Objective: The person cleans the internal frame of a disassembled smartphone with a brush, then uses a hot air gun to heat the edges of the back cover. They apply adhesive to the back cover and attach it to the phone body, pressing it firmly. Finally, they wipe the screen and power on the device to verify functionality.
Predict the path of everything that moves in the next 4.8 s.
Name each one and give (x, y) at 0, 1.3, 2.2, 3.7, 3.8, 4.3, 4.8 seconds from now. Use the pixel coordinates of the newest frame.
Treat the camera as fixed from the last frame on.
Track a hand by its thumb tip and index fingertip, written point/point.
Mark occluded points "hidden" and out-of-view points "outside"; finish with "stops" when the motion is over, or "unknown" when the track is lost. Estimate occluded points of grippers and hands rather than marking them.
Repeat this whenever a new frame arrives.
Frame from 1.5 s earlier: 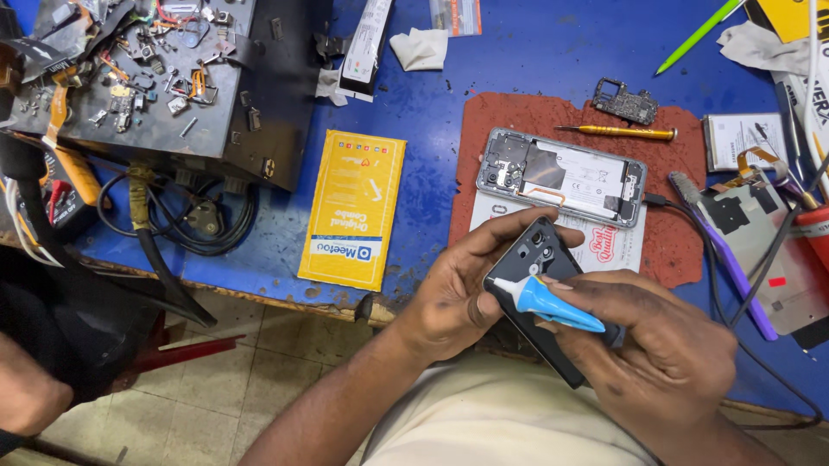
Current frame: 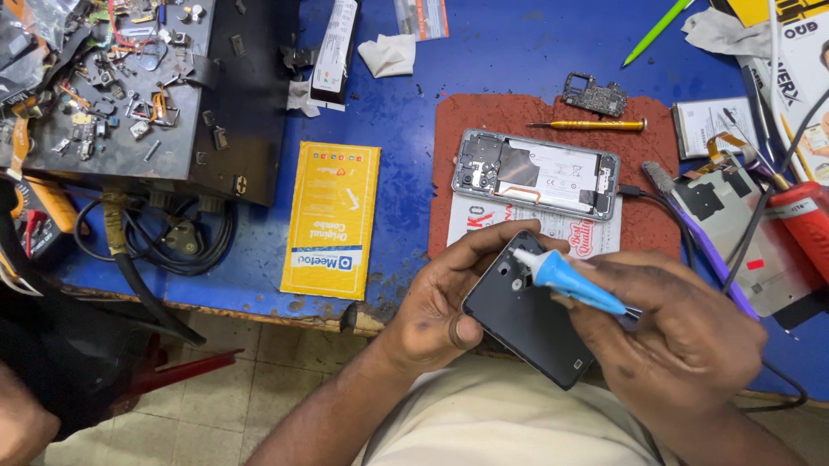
phone back cover, white outside and black inside: (534, 313) (525, 304) (518, 298) (466, 269) (461, 265) (446, 256) (443, 247)
blue glue tube: (573, 281) (581, 272) (585, 275) (598, 294) (598, 294) (601, 295) (589, 302)
left hand: (471, 328)/(529, 226) (460, 320)/(510, 218) (453, 314)/(502, 213) (375, 298)/(431, 179) (368, 296)/(423, 177) (358, 287)/(403, 167) (351, 283)/(397, 162)
right hand: (571, 287)/(592, 263) (583, 278)/(606, 259) (588, 281)/(610, 265) (602, 298)/(618, 279) (604, 298)/(621, 283) (607, 303)/(621, 284) (597, 312)/(610, 291)

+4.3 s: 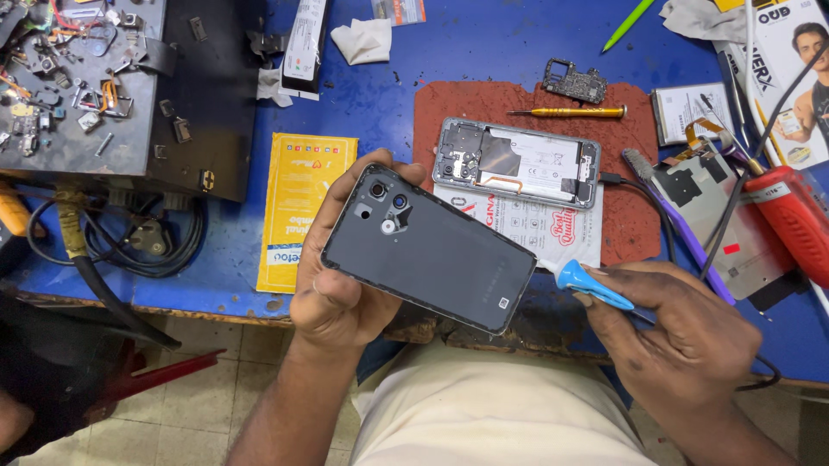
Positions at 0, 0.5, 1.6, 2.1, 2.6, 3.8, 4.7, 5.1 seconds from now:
phone back cover, white outside and black inside: (429, 250) (425, 241) (419, 232) (431, 241) (436, 250) (460, 277) (479, 309) (481, 316)
blue glue tube: (589, 285) (578, 293) (543, 330) (535, 334) (520, 335) (483, 337) (482, 329) (522, 281)
left hand: (334, 287)/(383, 157) (326, 283)/(376, 151) (318, 278)/(367, 144) (336, 284)/(386, 154) (338, 296)/(400, 163) (380, 316)/(454, 198) (409, 339)/(485, 224) (408, 340)/(484, 221)
right hand: (596, 293)/(610, 274) (586, 302)/(599, 281) (554, 335)/(557, 312) (540, 337)/(547, 316) (524, 335)/(533, 317) (494, 339)/(502, 312) (492, 325)/(502, 304) (526, 282)/(545, 266)

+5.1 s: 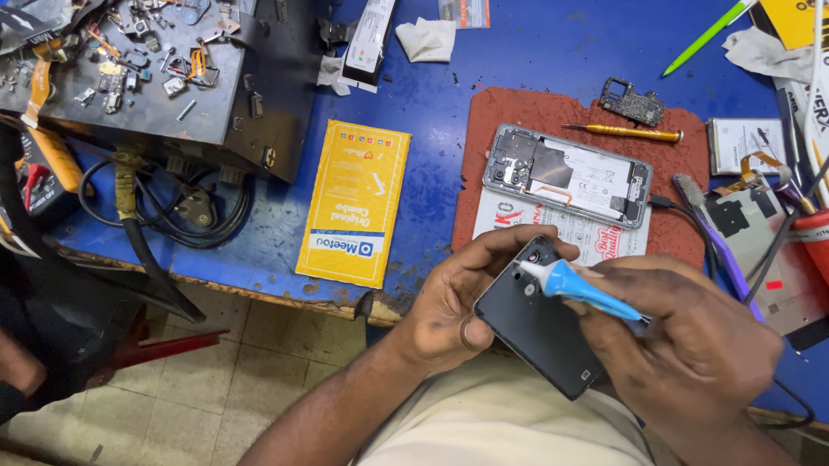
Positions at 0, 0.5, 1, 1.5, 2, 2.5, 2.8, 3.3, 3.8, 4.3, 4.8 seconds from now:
phone back cover, white outside and black inside: (544, 318) (528, 315) (542, 315) (557, 319) (550, 323) (538, 323) (543, 327) (547, 342) (624, 274) (695, 211) (690, 228)
blue glue tube: (586, 290) (716, 178) (733, 174) (699, 193) stops
opened smartphone body: (567, 176) (567, 176) (567, 176) (567, 176) (567, 176) (567, 176) (567, 176) (567, 176) (567, 176) (585, 180) (566, 192)
left hand: (481, 331)/(546, 230) (427, 308)/(507, 209) (457, 315)/(527, 215) (510, 358)/(558, 239) (508, 360)/(562, 246) (446, 309)/(530, 218) (445, 306)/(533, 221) (453, 321)/(552, 219) (489, 379)/(564, 260) (533, 223)/(561, 128) (539, 226)/(573, 136)
right hand: (584, 292)/(608, 278) (731, 175)/(761, 159) (732, 207)/(748, 189) (576, 285)/(592, 256) (580, 290)/(592, 275) (738, 264)/(723, 286) (687, 291)/(688, 285) (655, 349)/(552, 327) (682, 359)/(548, 294) (673, 291)/(712, 230) (677, 296)/(709, 237)

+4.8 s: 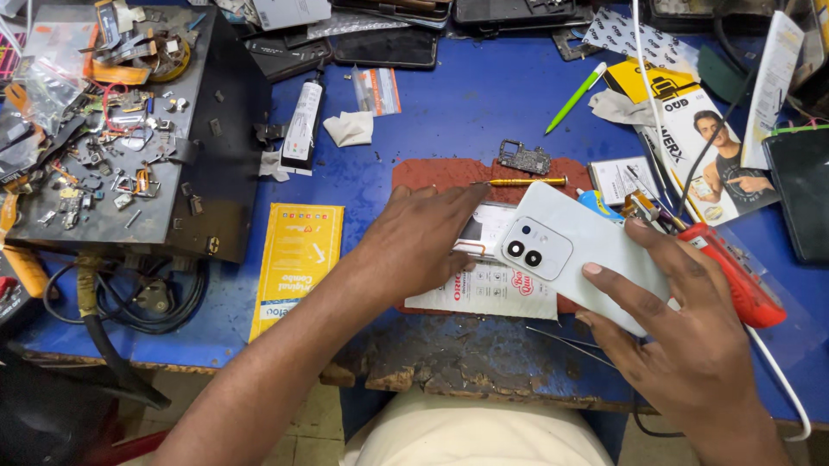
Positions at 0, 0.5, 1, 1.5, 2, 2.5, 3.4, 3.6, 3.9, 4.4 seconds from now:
phone back cover, white outside and black inside: (583, 258) (569, 267) (504, 264) (470, 261) (467, 263) (470, 266) (470, 269) stops
opened smartphone body: (486, 233) (480, 263) (414, 259) (448, 256) (464, 265) (466, 268) (468, 270) stops
white packet with red print: (486, 289) (493, 304) (462, 309) stops
left hand: (467, 267)/(481, 184) (460, 295)/(467, 205) (370, 274)/(374, 266) (393, 293)/(395, 274) (405, 298)/(403, 275) (407, 307)/(408, 287) (410, 309)/(410, 291) (410, 307)/(409, 289) (416, 305)/(408, 294) (436, 305)/(430, 273)
right hand: (587, 319)/(593, 266) (571, 326)/(573, 273) (530, 320)/(500, 280) (512, 314)/(476, 281) (510, 315)/(470, 282) (513, 316)/(471, 286) (510, 316)/(469, 286) (505, 317)/(472, 289) (495, 312)/(475, 289) (490, 311)/(471, 287)

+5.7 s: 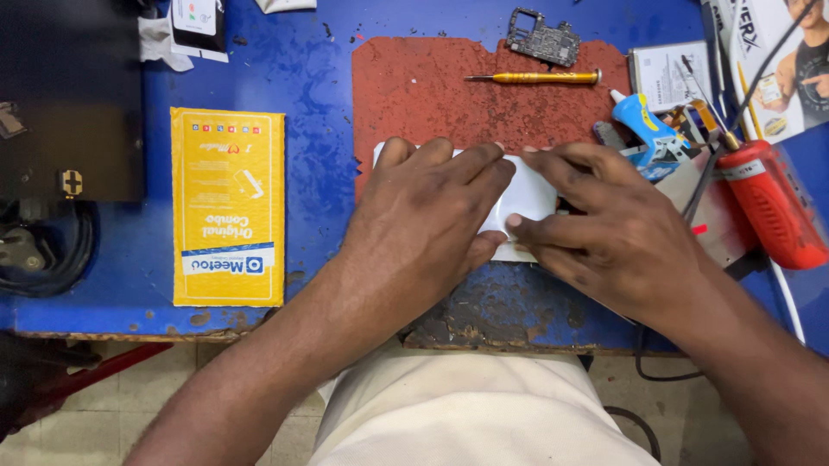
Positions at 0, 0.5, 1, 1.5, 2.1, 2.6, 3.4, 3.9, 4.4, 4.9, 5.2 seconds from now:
phone back cover, white outside and black inside: (486, 197) (485, 197) (486, 197) (488, 199) (494, 195) (501, 196) (464, 196) (454, 191) (447, 197) stops
blue glue tube: (649, 133) (649, 133) (649, 133) (657, 114) (607, 125) stops
opened smartphone body: (486, 201) (484, 201) (486, 201) (487, 204) (494, 199) (501, 200) (465, 200) (455, 195) (448, 201) stops
left hand: (495, 247)/(505, 168) (499, 245)/(510, 151) (500, 250)/(511, 152) (501, 247)/(508, 154) (506, 248)/(512, 147) (506, 244)/(513, 140) (399, 245)/(379, 144) (399, 245)/(399, 197) (399, 247)/(401, 196) (386, 238)/(397, 198) (386, 240)/(392, 199)
right hand: (532, 247)/(515, 222) (578, 262)/(578, 227) (524, 278)/(538, 218) (559, 225)/(593, 147) (548, 248)/(553, 184) (533, 246)/(533, 180) (531, 246)/(517, 179) (517, 260)/(441, 201) (492, 261)/(423, 231) (496, 259)/(425, 228) (492, 259)/(423, 222)

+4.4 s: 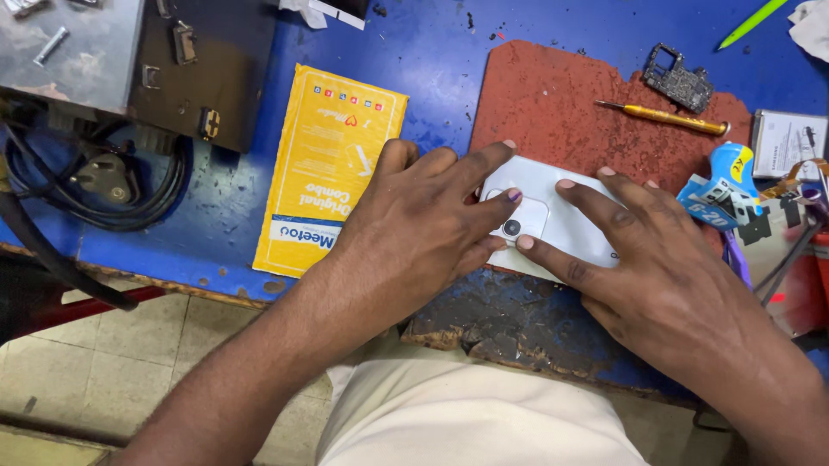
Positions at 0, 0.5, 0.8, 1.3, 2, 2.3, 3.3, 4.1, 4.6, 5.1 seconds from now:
phone back cover, white outside and black inside: (557, 215) (559, 216) (556, 215) (553, 213) (558, 211) (555, 211) (550, 210) (578, 213) (560, 215) (550, 209)
opened smartphone body: (557, 219) (560, 220) (556, 219) (553, 217) (558, 215) (555, 215) (551, 214) (577, 217) (560, 219) (550, 213)
left hand: (496, 253)/(510, 203) (487, 241)/(506, 205) (487, 243)/(503, 204) (487, 247)/(504, 202) (484, 246)/(508, 191) (473, 241)/(492, 149) (460, 224)/(479, 109) (550, 227)/(606, 105) (455, 251)/(466, 145) (465, 305)/(466, 233)
right hand: (578, 286)/(524, 243) (583, 285)/(526, 240) (578, 285)/(524, 234) (567, 281)/(526, 221) (571, 271)/(550, 230) (569, 275)/(549, 233) (562, 275)/(541, 235) (562, 276)/(562, 240) (560, 271)/(554, 236) (558, 272)/(552, 237)

